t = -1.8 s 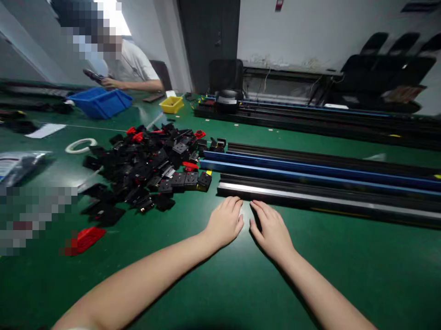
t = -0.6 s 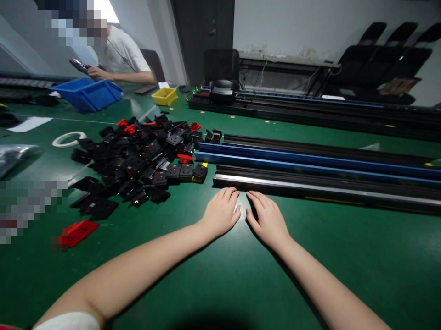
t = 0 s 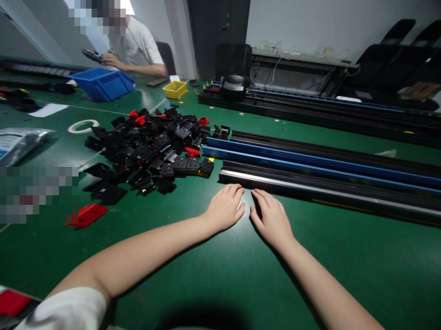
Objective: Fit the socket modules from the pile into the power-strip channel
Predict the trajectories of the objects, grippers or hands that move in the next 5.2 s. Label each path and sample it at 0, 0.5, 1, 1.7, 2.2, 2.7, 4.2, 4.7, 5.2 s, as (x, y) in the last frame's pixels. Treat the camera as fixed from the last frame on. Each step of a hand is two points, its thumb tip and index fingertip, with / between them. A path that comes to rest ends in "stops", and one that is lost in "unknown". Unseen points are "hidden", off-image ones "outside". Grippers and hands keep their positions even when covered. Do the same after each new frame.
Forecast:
left hand: (244, 204)/(245, 191) (244, 204)/(245, 191) (244, 204)/(244, 191) (244, 204)/(244, 191) (244, 204)/(244, 191) (244, 204)/(244, 191) (246, 204)/(245, 192) (245, 204)/(245, 191) (215, 172)/(215, 167)

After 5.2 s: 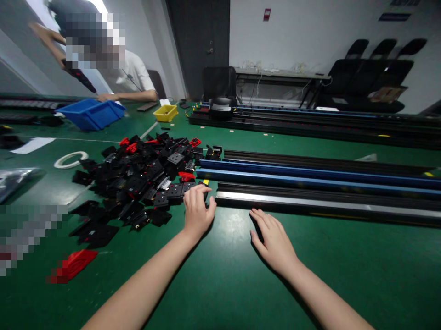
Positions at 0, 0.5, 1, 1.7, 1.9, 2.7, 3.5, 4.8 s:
black socket module: (203, 191) (204, 190) (201, 193) (209, 186) (211, 185) (214, 189) (217, 190) (234, 192)
left hand: (211, 197)/(211, 192) (207, 192)/(203, 184) (206, 191)/(204, 187) (205, 177)/(210, 176) (206, 176)/(210, 173) (210, 179)/(214, 181) (212, 182)/(218, 179) (227, 186)/(228, 190)
right hand: (254, 231)/(250, 213) (254, 231)/(250, 213) (254, 231)/(250, 213) (244, 196)/(246, 183) stops

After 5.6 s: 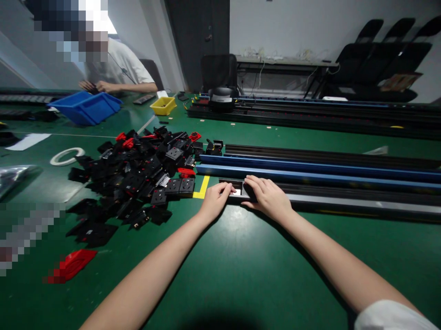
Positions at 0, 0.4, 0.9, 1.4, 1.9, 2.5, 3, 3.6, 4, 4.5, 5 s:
black socket module: (187, 187) (187, 187) (187, 187) (189, 186) (201, 184) (206, 183) (203, 182) (207, 182) (211, 184) stops
left hand: (232, 185)/(235, 194) (232, 185)/(235, 195) (215, 182)/(215, 177) (214, 184)/(211, 177) (214, 184)/(213, 178) (214, 185)/(210, 173) (205, 183)/(201, 173) (212, 181)/(209, 176) (213, 181)/(213, 179) (212, 178)/(214, 177) (210, 178)/(212, 177)

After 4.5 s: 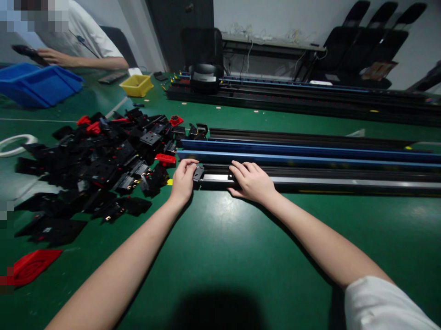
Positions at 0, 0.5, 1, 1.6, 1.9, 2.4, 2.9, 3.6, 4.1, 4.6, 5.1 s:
black socket module: (198, 173) (198, 172) (202, 172) (205, 171) (208, 172) (208, 173) (225, 174) hidden hidden hidden hidden
left hand: (195, 164)/(197, 163) (193, 164)/(195, 163) (197, 165)/(202, 160) (203, 167)/(203, 160) (206, 169)/(205, 161) (208, 170)/(200, 175) (216, 175)/(216, 177) (203, 167)/(201, 166) (202, 168)/(199, 166) stops
right hand: (230, 187)/(230, 167) (230, 187)/(229, 167) (230, 187)/(228, 167) (229, 187)/(232, 160) (229, 187)/(232, 159) (230, 186)/(231, 157) (228, 187)/(229, 156) (232, 187)/(218, 169) (229, 186)/(217, 170) (229, 186)/(222, 171) (229, 186)/(219, 173)

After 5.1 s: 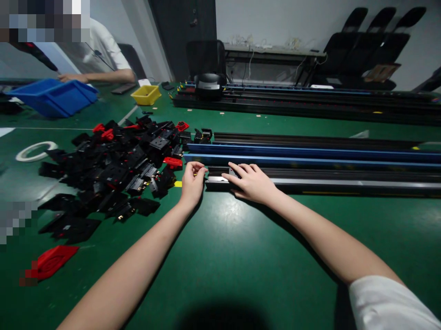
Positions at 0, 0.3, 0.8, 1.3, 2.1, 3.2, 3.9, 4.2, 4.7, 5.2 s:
black socket module: (167, 178) (167, 178) (167, 178) (172, 176) (177, 170) (188, 168) (202, 174) (203, 173) (209, 174) (212, 174)
left hand: (205, 168)/(202, 167) (194, 160)/(193, 159) (167, 168)/(152, 163) (179, 179)/(166, 166) (187, 175)/(175, 160) (189, 161)/(184, 159) (198, 165)/(200, 169) (200, 165)/(200, 167) (206, 169)/(209, 165) (214, 173)/(205, 176)

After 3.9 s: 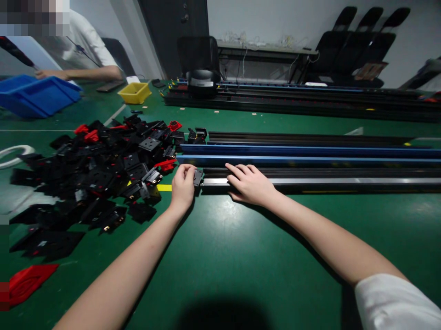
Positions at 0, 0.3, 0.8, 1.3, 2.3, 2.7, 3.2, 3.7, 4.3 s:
black socket module: (198, 177) (199, 176) (205, 176) (208, 176) hidden hidden hidden hidden hidden
left hand: (193, 167)/(195, 171) (194, 166)/(195, 169) (201, 171)/(204, 166) (210, 175)/(200, 178) (199, 168)/(205, 173) (197, 168)/(203, 172) (198, 168)/(202, 173) (198, 168)/(202, 172) (178, 167)/(170, 155)
right hand: (231, 190)/(230, 181) (230, 190)/(229, 180) (230, 191)/(225, 165) (230, 190)/(226, 163) (230, 189)/(216, 171) (228, 189)/(214, 174) (228, 190)/(215, 179) (227, 190)/(226, 182) (229, 193)/(221, 178)

